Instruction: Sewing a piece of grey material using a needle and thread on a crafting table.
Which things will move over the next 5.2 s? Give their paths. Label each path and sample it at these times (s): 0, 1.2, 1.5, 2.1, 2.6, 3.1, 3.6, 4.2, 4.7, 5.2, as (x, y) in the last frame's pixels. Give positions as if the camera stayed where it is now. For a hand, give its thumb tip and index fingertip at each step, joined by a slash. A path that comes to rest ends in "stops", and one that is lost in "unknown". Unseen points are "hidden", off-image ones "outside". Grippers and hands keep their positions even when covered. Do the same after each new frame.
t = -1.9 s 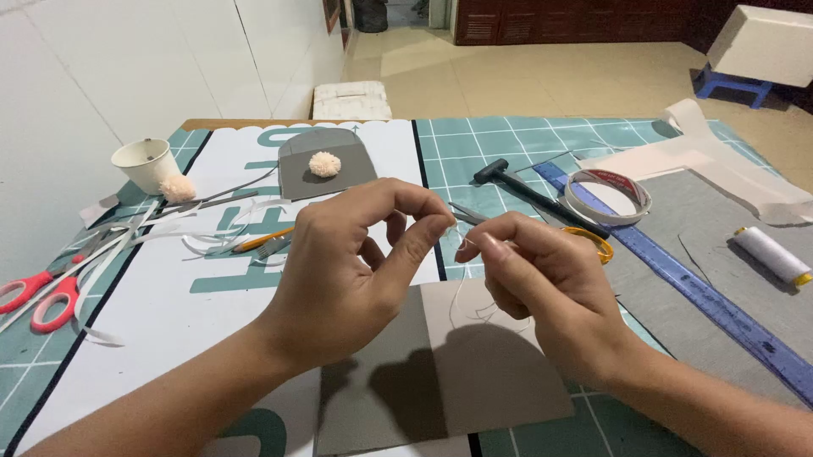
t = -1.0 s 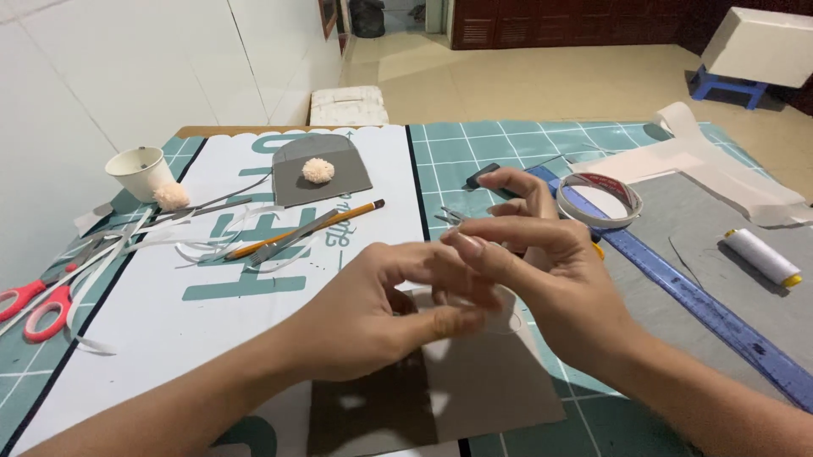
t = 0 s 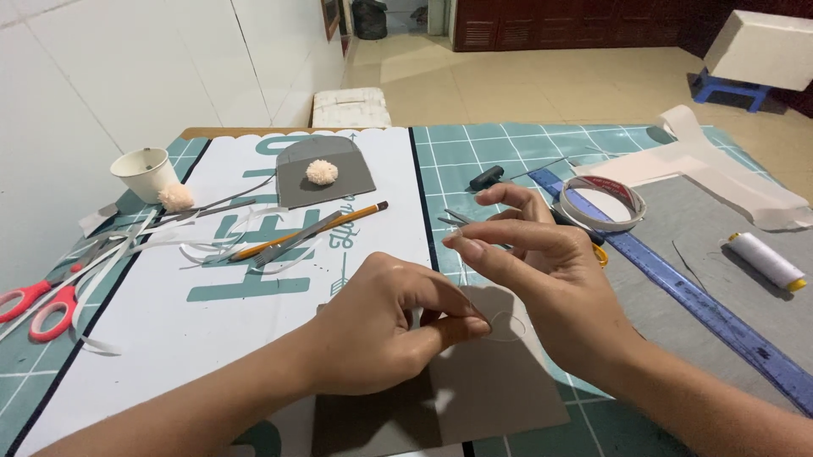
needle with white thread: (455, 254) (441, 270) (441, 275) (443, 273) (446, 276) (468, 248) (448, 260) (450, 264) (443, 264) (446, 271)
left hand: (472, 326)/(486, 333) (444, 248)/(450, 244) (417, 212)/(438, 226) (439, 245)/(441, 258) (439, 294)/(454, 251) (438, 310)/(451, 287) (475, 265)/(479, 284) (476, 304)/(480, 322) (442, 276)/(454, 236) (449, 259)/(457, 253)
right hand: (464, 248)/(449, 244) (450, 268)/(442, 271) (448, 270)/(440, 279) (450, 269)/(442, 274) (455, 271)/(443, 272) (483, 229)/(473, 223) (466, 239)/(457, 235) (464, 248)/(452, 237) (466, 242)/(444, 253) (449, 267)/(431, 276)

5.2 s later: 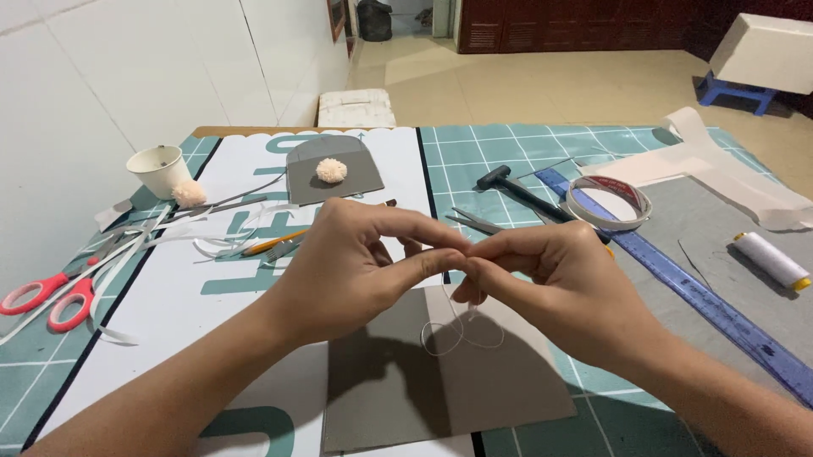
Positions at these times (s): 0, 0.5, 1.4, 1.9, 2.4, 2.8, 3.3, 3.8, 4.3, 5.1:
yellow-handled scissors: (523, 235) (523, 235) (523, 235) (532, 245) (509, 201) (475, 242) (462, 238) (469, 228) (471, 232) (472, 235)
needle with white thread: (460, 269) (451, 267) (455, 259) (414, 230) (398, 235) (389, 248) (392, 256) stops
left hand: (463, 257)/(471, 251) (450, 231)/(453, 246) (460, 241)/(464, 232) (379, 160)/(396, 158) (376, 165)/(375, 160) (387, 188)/(339, 115) (393, 203)/(317, 74) (390, 198)/(302, 69) (391, 201)/(311, 87) (393, 198)/(325, 102)
right hand: (462, 265)/(444, 274) (466, 257)/(456, 274) (467, 262)/(449, 271) (562, 281)/(537, 225) (507, 235)/(503, 202) (475, 261)/(457, 228) (475, 268)/(454, 227) (482, 260)/(460, 207) (484, 255)/(462, 211) (478, 259)/(462, 238)

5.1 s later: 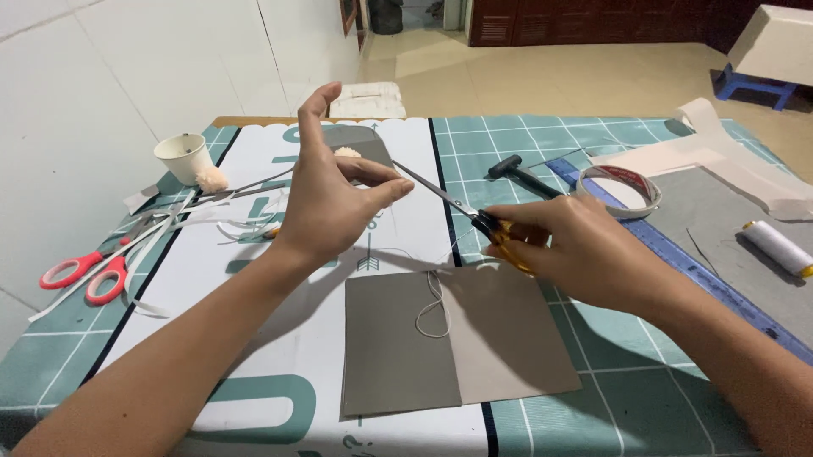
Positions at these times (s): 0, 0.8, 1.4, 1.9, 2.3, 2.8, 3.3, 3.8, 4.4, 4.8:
two-tone grey fabric piece: (452, 336) (452, 336) (452, 336) (452, 336) (452, 336) (452, 336) (455, 355) (459, 364) (454, 380) (469, 311)
yellow-handled scissors: (485, 223) (539, 238) (531, 235) stops
needle with white thread: (413, 241) (443, 255) (508, 183) (616, 119) (737, 104) (771, 92) (485, 223) (459, 274) (452, 295) (480, 237)
left hand: (409, 187)/(345, 94) (464, 219)/(457, 224) (391, 138)/(384, 152) (317, 93)/(317, 113) (365, 156)/(355, 172) (392, 182)/(379, 197) (431, 304)/(429, 264) (428, 344)/(424, 296) (437, 322)/(443, 297) (461, 256)/(446, 252)
right hand: (491, 247)/(474, 227) (554, 256)/(531, 255) (544, 190)/(569, 234) (647, 114)/(637, 130) (760, 101)/(752, 86) (811, 65)/(778, 88) (483, 225)/(483, 247) (475, 280)/(487, 297) (456, 295)/(465, 317) (488, 237)/(486, 261)

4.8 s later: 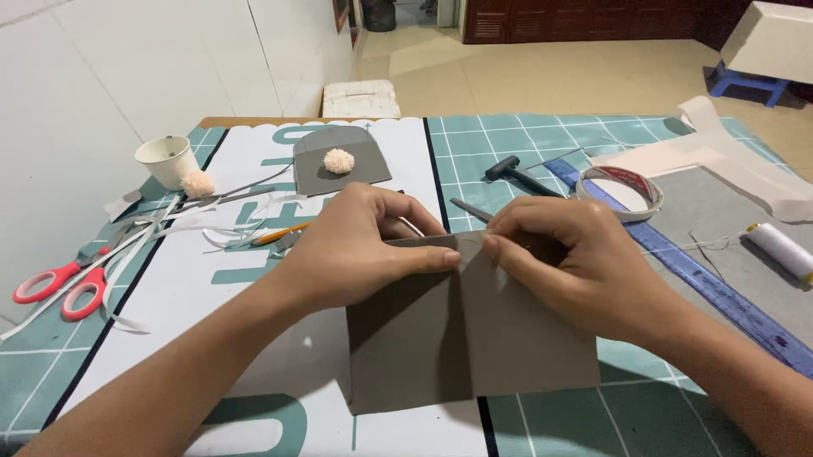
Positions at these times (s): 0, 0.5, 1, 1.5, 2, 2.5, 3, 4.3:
two-tone grey fabric piece: (467, 317) (469, 319) (472, 218) (445, 182) (463, 205) (468, 221) (460, 222) (465, 257)
needle with white thread: (478, 240) (473, 242) (473, 214) (470, 217) (475, 240) (473, 233) (470, 210) (651, 104)
left hand: (458, 260)/(442, 255) (464, 260)/(434, 257) (444, 232)/(448, 223) (433, 243)/(446, 223) (442, 266)/(458, 245) (445, 262)/(464, 244) (443, 219)/(450, 206) (448, 256)/(463, 252)
right hand: (487, 240)/(485, 264) (482, 244)/(486, 268) (493, 223)/(501, 236) (484, 231)/(473, 261) (495, 240)/(471, 246) (489, 233)/(486, 269) (482, 218)/(485, 268) (664, 58)/(663, 98)

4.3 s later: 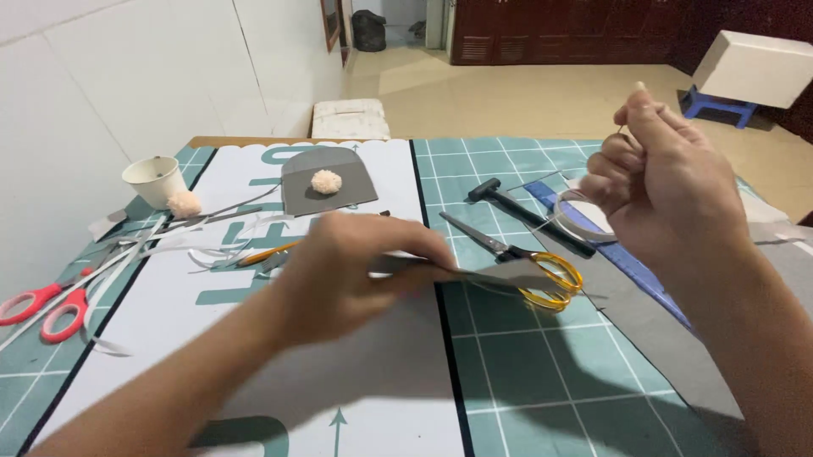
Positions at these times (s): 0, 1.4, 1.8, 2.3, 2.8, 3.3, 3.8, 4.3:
two-tone grey fabric piece: (451, 273) (352, 310) (399, 314) (434, 343) (433, 348) (434, 343) (437, 345) (423, 357)
needle with white thread: (621, 131) (732, 84) (619, 142) (448, 259) (440, 262) (457, 240) (455, 244) (592, 147)
left hand: (434, 272)/(449, 268) (357, 239)/(362, 228) (398, 244)/(401, 237) (437, 269)/(435, 263) (437, 272)/(434, 267) (435, 272)/(433, 262) (439, 272)/(441, 258) (401, 296)/(425, 274)
right hand: (631, 90)/(631, 126) (738, 80)/(717, 92) (596, 139)/(594, 99) (475, 260)/(457, 253) (461, 271)/(460, 278) (473, 235)/(452, 228) (475, 227)/(461, 231) (615, 128)/(618, 121)

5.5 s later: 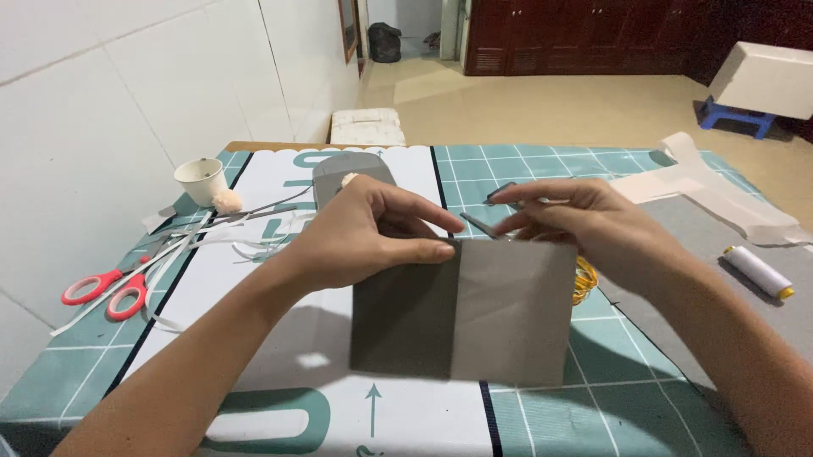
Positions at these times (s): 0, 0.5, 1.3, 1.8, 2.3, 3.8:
two-tone grey fabric piece: (456, 308) (461, 318) (459, 329) (470, 326) (475, 297) (268, 318)
needle with white thread: (489, 209) (466, 248) (495, 214) hidden hidden (632, 157)
left hand: (454, 257)/(465, 233) (454, 248)/(459, 247) (458, 267)/(463, 213) (456, 248)/(462, 238) (448, 218)/(443, 221) (262, 252)/(285, 232)
right hand: (523, 202)/(492, 200) (477, 262)/(472, 255) (507, 198)/(479, 218) (507, 209)/(476, 210) (517, 238)/(502, 240) (633, 146)/(630, 154)

